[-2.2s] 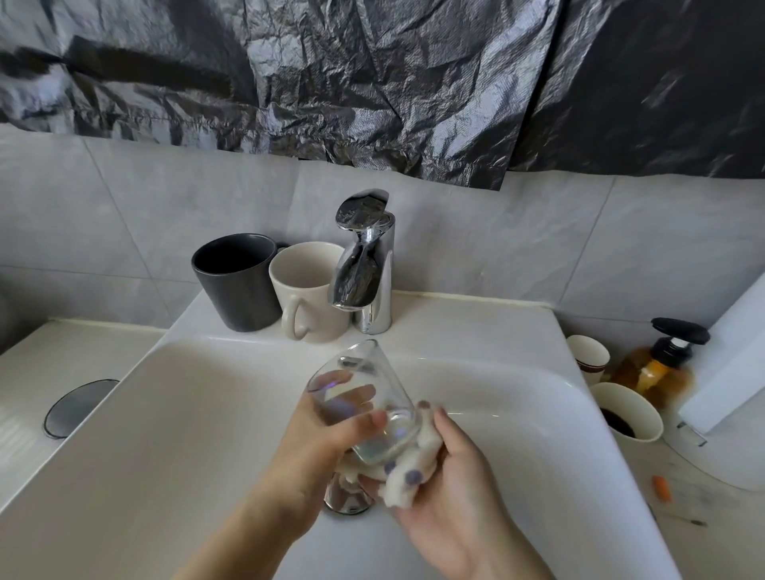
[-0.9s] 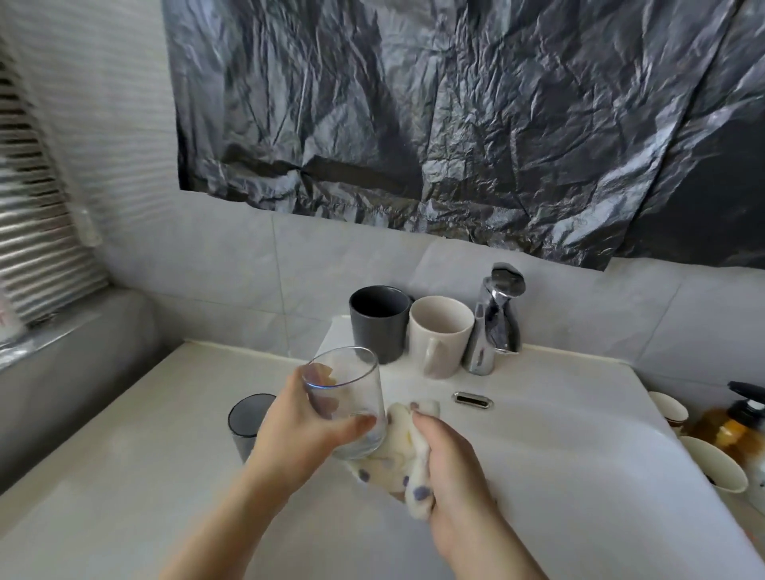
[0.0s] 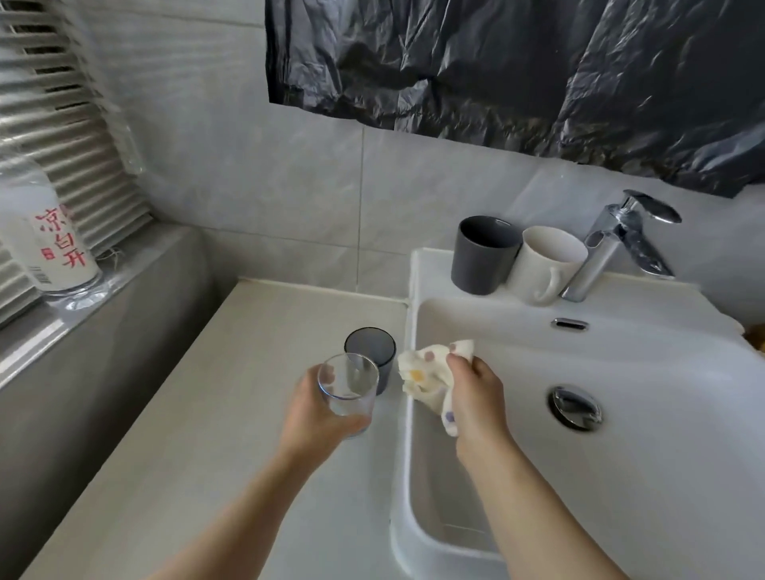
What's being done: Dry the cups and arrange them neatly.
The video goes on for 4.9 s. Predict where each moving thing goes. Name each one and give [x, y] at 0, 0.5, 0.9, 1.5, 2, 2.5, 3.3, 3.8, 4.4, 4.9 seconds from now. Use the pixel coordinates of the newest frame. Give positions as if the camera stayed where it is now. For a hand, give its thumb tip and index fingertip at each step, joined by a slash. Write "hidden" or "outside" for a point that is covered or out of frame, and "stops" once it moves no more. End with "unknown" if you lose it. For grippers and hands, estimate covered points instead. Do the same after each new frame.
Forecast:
cream polka-dot cloth: [433, 379] [430, 388] [452, 387] [614, 361] [633, 369] [662, 400] [684, 400] [681, 373] [611, 411] [695, 349]
off-white ceramic mug: [546, 265] [546, 265] [546, 265] [546, 265] [552, 271] [594, 362] [629, 366] [635, 379] [639, 372] [628, 365]
left hand: [377, 419]/[339, 375] [370, 435]/[337, 383] [376, 379]/[347, 340] [550, 315]/[543, 301] [549, 283]/[567, 300] [584, 370]/[581, 393] [645, 370]/[607, 391] [624, 343]/[618, 359] [648, 336]/[621, 327] [676, 356]/[616, 344]
right hand: [450, 354]/[439, 357] [447, 362]/[434, 372] [471, 359]/[461, 368] [622, 330]/[618, 338] [640, 346]/[636, 349] [665, 375]/[672, 391] [683, 373]/[679, 373] [663, 338]/[647, 346] [677, 342]/[622, 345] [735, 324]/[683, 308]

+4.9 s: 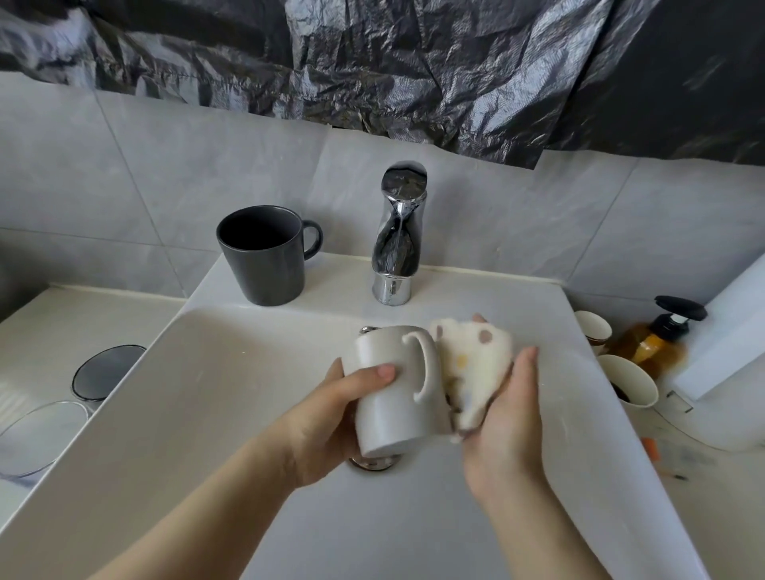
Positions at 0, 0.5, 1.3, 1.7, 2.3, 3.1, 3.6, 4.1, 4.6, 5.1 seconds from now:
cream polka-dot cloth: [471, 368] [426, 377] [414, 421] [408, 428] [429, 391] [427, 378] [415, 396] [424, 374] [390, 368] [382, 375]
off-white ceramic mug: [400, 390] [383, 407] [368, 395] [366, 394] [371, 398] [356, 371] [375, 383] [382, 388] [364, 388] [360, 397]
left hand: [405, 386]/[405, 359] [415, 372]/[380, 335] [397, 385]/[357, 333] [400, 372]/[355, 337] [397, 368]/[353, 342] [358, 335]/[345, 326] [372, 333]/[389, 353] [368, 332]/[379, 351] [340, 312]/[388, 341] [349, 333]/[363, 339]
right hand: [519, 334]/[462, 313] [431, 359]/[427, 328] [420, 388]/[412, 372] [419, 385]/[413, 374] [434, 353]/[437, 337] [429, 341]/[422, 346] [400, 352]/[422, 315] [421, 329]/[412, 306] [402, 337]/[407, 322] [404, 347]/[395, 313]

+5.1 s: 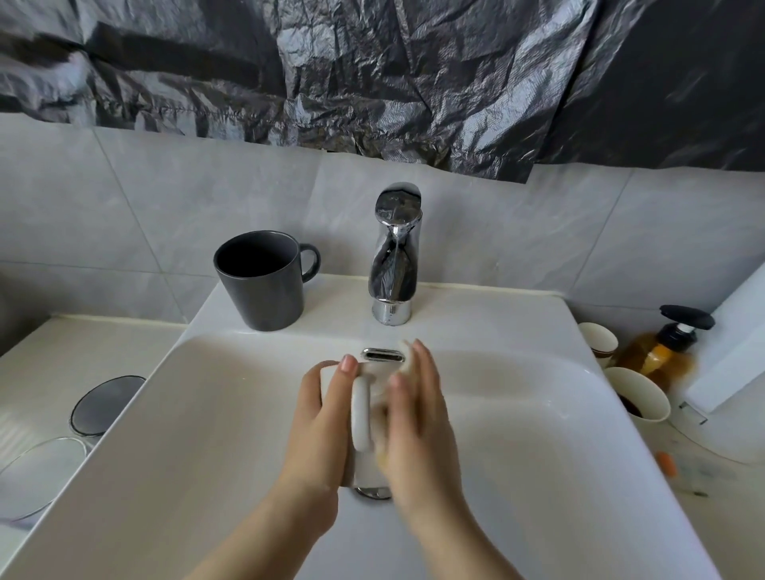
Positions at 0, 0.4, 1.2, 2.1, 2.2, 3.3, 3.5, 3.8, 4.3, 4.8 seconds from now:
cream polka-dot cloth: [384, 401] [412, 402] [439, 441] [437, 422] [420, 424] [408, 398] [396, 393] [406, 410] [420, 411] [427, 403]
off-white ceramic mug: [362, 425] [376, 424] [402, 424] [391, 412] [381, 406] [378, 403] [366, 408] [377, 405] [386, 412] [378, 413]
left hand: [348, 360]/[364, 364] [352, 359]/[366, 359] [427, 444]/[407, 359] [373, 362]/[393, 371] [350, 351]/[382, 375] [342, 351]/[323, 325] [362, 356]/[345, 341] [345, 343]/[337, 344] [365, 350]/[384, 359] [368, 366]/[366, 361]
right hand: [405, 372]/[395, 335] [425, 354]/[397, 340] [421, 380]/[381, 386] [436, 358]/[382, 373] [422, 360]/[386, 373] [394, 361]/[418, 332] [380, 381]/[408, 335] [396, 360]/[395, 341] [419, 352]/[405, 351] [424, 360]/[409, 345]

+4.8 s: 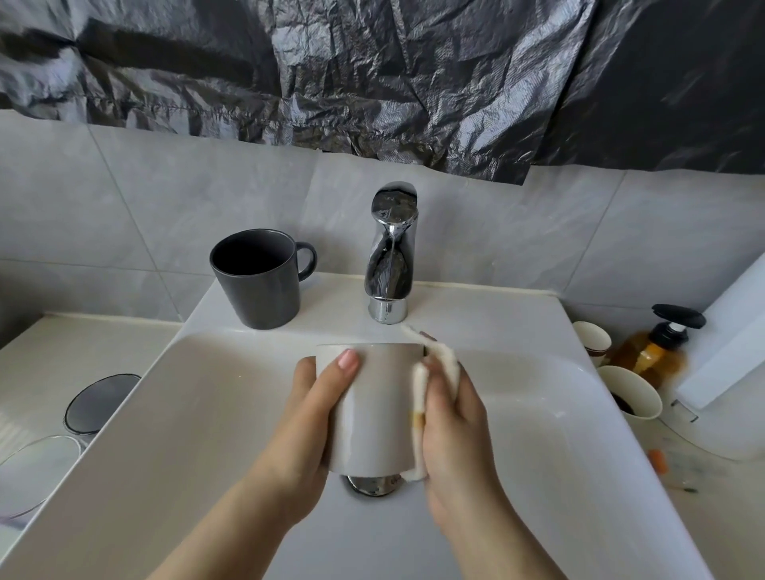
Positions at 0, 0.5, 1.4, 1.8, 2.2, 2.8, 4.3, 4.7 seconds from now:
cream polka-dot cloth: [422, 401] [441, 381] [433, 399] [425, 446] [417, 439] [436, 370] [437, 407] [423, 376]
left hand: [363, 363]/[362, 359] [383, 390]/[374, 357] [364, 385]/[376, 361] [360, 376]/[371, 361] [358, 355]/[379, 371] [368, 363]/[374, 366] [395, 381]/[375, 372] [362, 368]/[388, 369]
right hand: [420, 358]/[404, 343] [438, 360]/[425, 337] [425, 389]/[427, 398] [413, 397]/[420, 428] [407, 385]/[388, 379] [422, 373]/[410, 344] [412, 365]/[380, 376] [419, 348]/[402, 339]

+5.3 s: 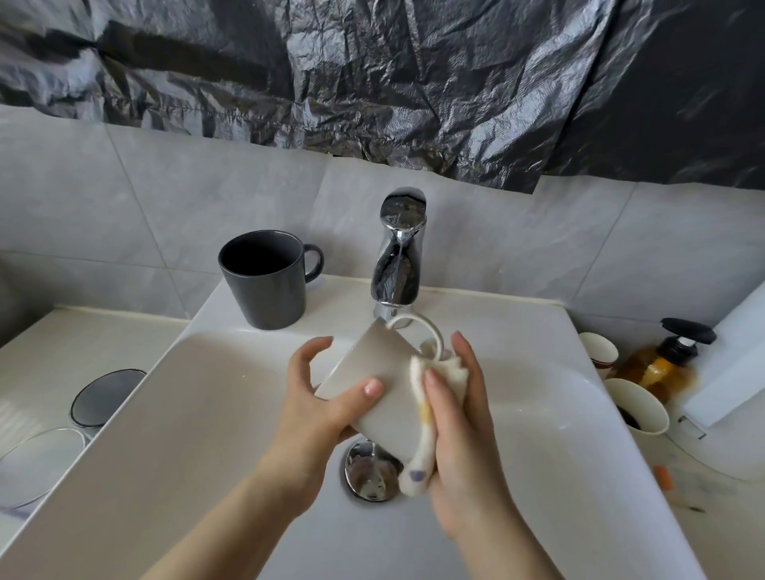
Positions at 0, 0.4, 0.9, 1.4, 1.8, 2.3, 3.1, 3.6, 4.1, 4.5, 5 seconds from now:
cream polka-dot cloth: [428, 410] [417, 423] [409, 410] [464, 397] [411, 392] [453, 427] [409, 454] [415, 488] [421, 521] [434, 488] hidden
off-white ceramic mug: [380, 389] [367, 421] [374, 412] [381, 451] [387, 475] [400, 417] [351, 410] [358, 427] [369, 416] [374, 424] [372, 425]
left hand: [376, 400]/[360, 337] [363, 407]/[385, 384] [387, 412]/[394, 392] [351, 463]/[395, 402] [399, 425]/[420, 429] [411, 412]/[391, 382] [348, 371]/[362, 378] [355, 396]/[370, 388] [355, 407]/[366, 369] [354, 419]/[364, 356] [353, 355]/[379, 372]
right hand: [423, 370]/[444, 329] [404, 413]/[393, 355] [416, 377]/[407, 368] [477, 344]/[492, 362] [424, 360]/[412, 402] [479, 362]/[447, 395] [398, 390]/[347, 393] [327, 496]/[320, 423] [364, 503]/[333, 451] [392, 403]/[361, 358] [340, 480]/[337, 475]

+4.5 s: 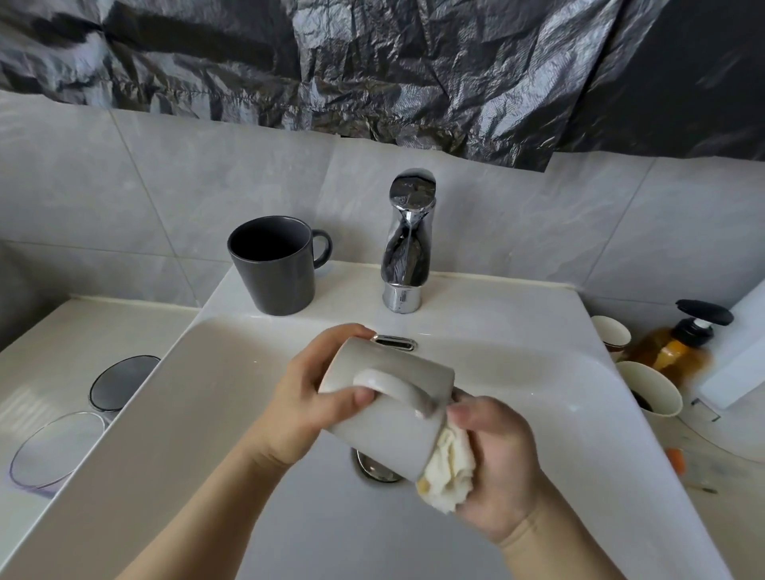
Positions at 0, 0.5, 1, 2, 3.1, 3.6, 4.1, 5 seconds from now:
cream polka-dot cloth: [447, 466] hidden hidden hidden hidden [450, 477] [461, 510] [202, 420]
off-white ceramic mug: [386, 405] [384, 406] [389, 390] [391, 406] [390, 405] [396, 410] [366, 475] [71, 472]
left hand: [367, 400]/[375, 339] [363, 338]/[390, 355] [357, 324]/[394, 338] [339, 322]/[392, 345] [367, 333]/[397, 354] [377, 339]/[388, 336] [367, 377]/[347, 417] [13, 441]/outside
right hand: [405, 383]/[372, 340] [354, 459]/[349, 456] [359, 438]/[358, 397] [363, 450]/[360, 413] [374, 460]/[363, 409] [388, 402]/[376, 389] [379, 482]/[377, 459] [208, 360]/[177, 384]

